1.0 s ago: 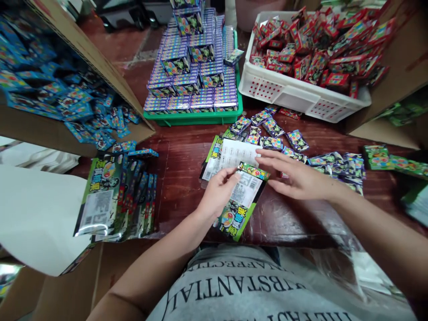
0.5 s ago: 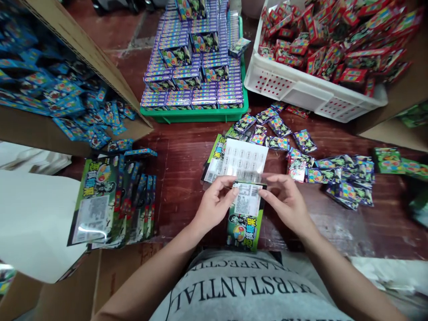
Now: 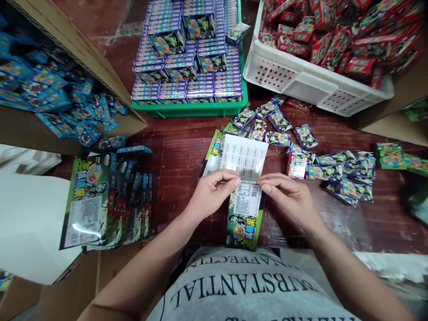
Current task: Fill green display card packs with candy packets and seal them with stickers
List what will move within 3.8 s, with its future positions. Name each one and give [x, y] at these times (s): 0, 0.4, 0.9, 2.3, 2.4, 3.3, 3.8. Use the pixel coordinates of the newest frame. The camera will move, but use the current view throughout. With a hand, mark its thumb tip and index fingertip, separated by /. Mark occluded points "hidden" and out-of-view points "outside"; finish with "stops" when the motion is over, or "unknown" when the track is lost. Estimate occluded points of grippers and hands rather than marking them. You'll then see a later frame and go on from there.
green display card pack: [245, 215] [245, 216] [241, 206] [241, 206] [241, 206] [246, 212] [243, 216]
white sticker sheet: [243, 158] [243, 158] [244, 152] [241, 144] [243, 144] [240, 134] [240, 134]
left hand: [239, 183]/[240, 180] [242, 180]/[242, 181] [241, 170]/[240, 165] [230, 121]/[225, 132] [232, 121]/[226, 132] [249, 175]/[250, 178] [248, 187]/[244, 182]
right hand: [263, 189]/[259, 182] [258, 181]/[259, 183] [255, 164]/[256, 147] [272, 111]/[270, 107] [264, 116]/[264, 100] [256, 176]/[257, 152] [259, 186]/[264, 155]

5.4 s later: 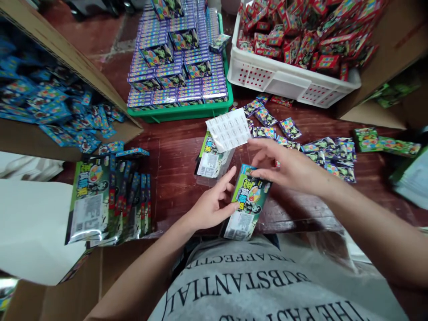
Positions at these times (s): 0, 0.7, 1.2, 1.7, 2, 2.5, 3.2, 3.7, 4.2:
green display card pack: [246, 203] [239, 213] [239, 217] [240, 218] [239, 217] [241, 219] [237, 220] [232, 217] [164, 200]
left hand: [240, 208]/[235, 171] [227, 187]/[226, 183] [231, 192]/[229, 194] [230, 190]/[230, 190] [231, 196]/[230, 193] [234, 198]/[233, 195] [227, 197]/[227, 193] [209, 204]/[210, 193] [189, 188]/[190, 175]
right hand: [255, 177]/[246, 145] [254, 192]/[268, 162] [251, 195]/[260, 158] [251, 188]/[261, 154] [261, 189]/[259, 164] [242, 196]/[241, 184] [238, 197]/[239, 199] [220, 192]/[216, 187] [199, 189]/[200, 172]

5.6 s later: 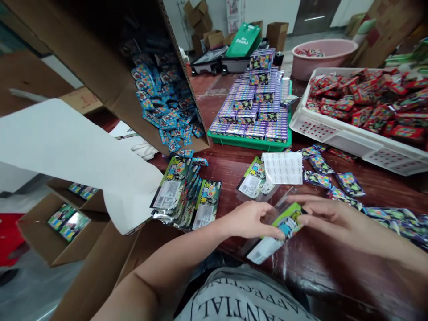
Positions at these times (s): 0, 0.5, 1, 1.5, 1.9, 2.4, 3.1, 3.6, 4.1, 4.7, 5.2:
green display card pack: [276, 232] [281, 220] [271, 214] stops
blue candy packet: [199, 161] [199, 161] [211, 163] [223, 165] [229, 167] [229, 167] [229, 167] [229, 167] [235, 166] [342, 263] [339, 261]
bunch of purple candy packets: [261, 61] [261, 61] [261, 61] [261, 61] [254, 57] [261, 65] [325, 199] [320, 198] [317, 201] stops
purple candy packet: hidden hidden hidden hidden hidden hidden hidden hidden [362, 249] [379, 269] [369, 267]
left hand: [284, 238]/[282, 222] [278, 208]/[269, 192] [214, 159]/[212, 154] [223, 157]/[227, 153] [246, 70]/[245, 57] [241, 63]/[242, 50] [323, 212]/[324, 184] [297, 198]/[304, 178] [236, 173]/[246, 157] [341, 290]/[357, 252] [333, 282]/[350, 261]
right hand: [305, 218]/[298, 218] [290, 209]/[291, 210] [272, 130]/[276, 118] [261, 91]/[273, 68] [257, 57]/[276, 26] [264, 65]/[264, 47] [333, 205]/[317, 202] [322, 203]/[357, 180] [363, 268]/[376, 237] [358, 296]/[363, 265] [352, 295]/[340, 282]

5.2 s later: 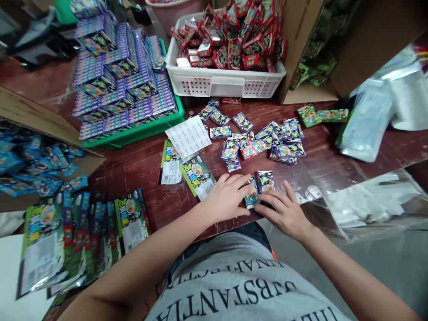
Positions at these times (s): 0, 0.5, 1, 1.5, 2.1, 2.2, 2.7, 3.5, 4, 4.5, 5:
green display card pack: [199, 177] [199, 177] [199, 177] [197, 173] [216, 195] [219, 199] [223, 196] [226, 189] [225, 183] stops
blue candy packet: [251, 193] [250, 190] [254, 194] [252, 194] [253, 198] [250, 204] hidden hidden hidden hidden hidden
purple candy packet: [265, 183] [266, 183] [268, 190] [268, 194] [269, 202] [262, 205] [254, 198] [254, 188] hidden hidden hidden
red candy packet: [249, 150] [249, 150] [249, 150] [249, 150] [249, 150] [249, 150] [249, 150] [249, 150] [249, 150] [247, 145] [278, 186]
green candy packet: [308, 115] [308, 115] [308, 115] [308, 115] [308, 115] [308, 115] [308, 115] [308, 115] [302, 107] [313, 86] [305, 183]
left hand: [250, 211]/[254, 188] [249, 206]/[254, 188] [252, 206]/[256, 173] [218, 208]/[241, 180] [223, 209]/[231, 180] [223, 213]/[234, 185] [226, 213]/[235, 183] [231, 206]/[235, 177] [243, 173]/[244, 148] [245, 143]/[251, 114] [276, 197]/[285, 163]
right hand: [263, 210]/[255, 207] [268, 209]/[257, 208] [268, 203]/[262, 173] [258, 208]/[253, 178] [257, 213]/[255, 187] [253, 218]/[248, 190] [260, 211]/[249, 187] [259, 205]/[254, 178] [289, 121]/[296, 107] [320, 80]/[331, 67] [320, 182]/[332, 153]

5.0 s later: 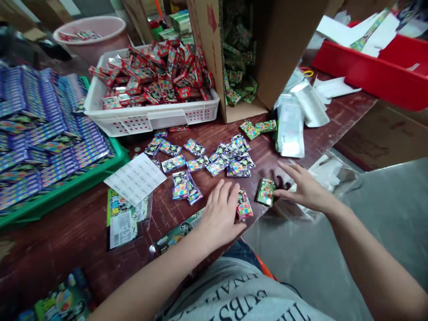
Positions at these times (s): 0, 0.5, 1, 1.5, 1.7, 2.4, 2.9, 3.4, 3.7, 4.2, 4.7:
white sticker sheet: [135, 178] [135, 178] [135, 178] [135, 178] [135, 178] [135, 178] [135, 178] [135, 178] [135, 178] [135, 178] [136, 187]
green display card pack: [182, 233] [182, 233] [194, 237] [190, 240] [189, 243] [168, 251] [164, 251] [159, 272] [159, 273] [160, 274] [171, 264]
red candy packet: [243, 205] [242, 203] [234, 204] [222, 223] [222, 224] hidden hidden hidden hidden hidden hidden
green candy packet: [266, 192] [256, 201] [248, 205] [232, 220] [230, 219] [207, 222] [174, 208] hidden hidden hidden hidden
left hand: [243, 220]/[241, 185] [242, 215]/[242, 183] [206, 255]/[199, 220] [198, 257]/[197, 223] [199, 259]/[197, 225] [175, 270]/[165, 233] [178, 259]/[133, 235] [130, 260]/[131, 249] [125, 251]/[130, 242] [120, 250]/[127, 247] [134, 244]/[137, 242]
right hand: [274, 192]/[276, 163] [255, 219]/[244, 184] [240, 220]/[232, 193] [234, 244]/[217, 202] [240, 236]/[224, 207] [211, 242]/[192, 216] [177, 228]/[167, 214] [161, 238]/[158, 230] [152, 239]/[146, 235] [138, 237]/[145, 236] [123, 206]/[123, 202]

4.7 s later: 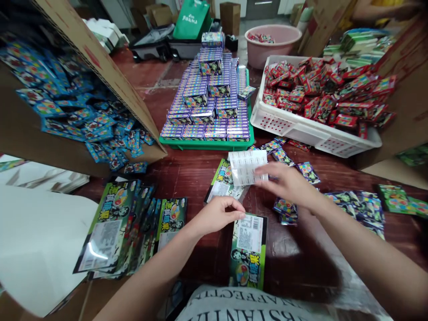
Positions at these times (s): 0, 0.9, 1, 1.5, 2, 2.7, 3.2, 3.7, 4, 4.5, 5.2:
white sticker sheet: [248, 168] [252, 172] [252, 173] [256, 178] [253, 171] stops
green display card pack: [248, 251] [245, 244] [245, 244] [245, 244] [249, 250] [246, 251] [266, 239] [263, 264] [265, 264] [269, 267] [268, 274]
left hand: [246, 216]/[244, 214] [242, 157]/[240, 157] [243, 157]/[241, 157] [242, 160]/[241, 159] [248, 223]/[248, 216] [245, 229]/[240, 215] [248, 250]/[240, 237] [255, 240]/[259, 234] [262, 237]/[262, 228] [271, 238]/[270, 237] [268, 251]/[271, 242]
right hand: [257, 183]/[252, 178] [255, 152]/[255, 148] [253, 153]/[252, 144] [257, 161]/[256, 142] [259, 218]/[256, 197] [279, 233]/[291, 198] [290, 230]/[320, 198] [283, 244]/[291, 218] [287, 245]/[306, 211] [293, 242]/[308, 202] [278, 250]/[277, 240]

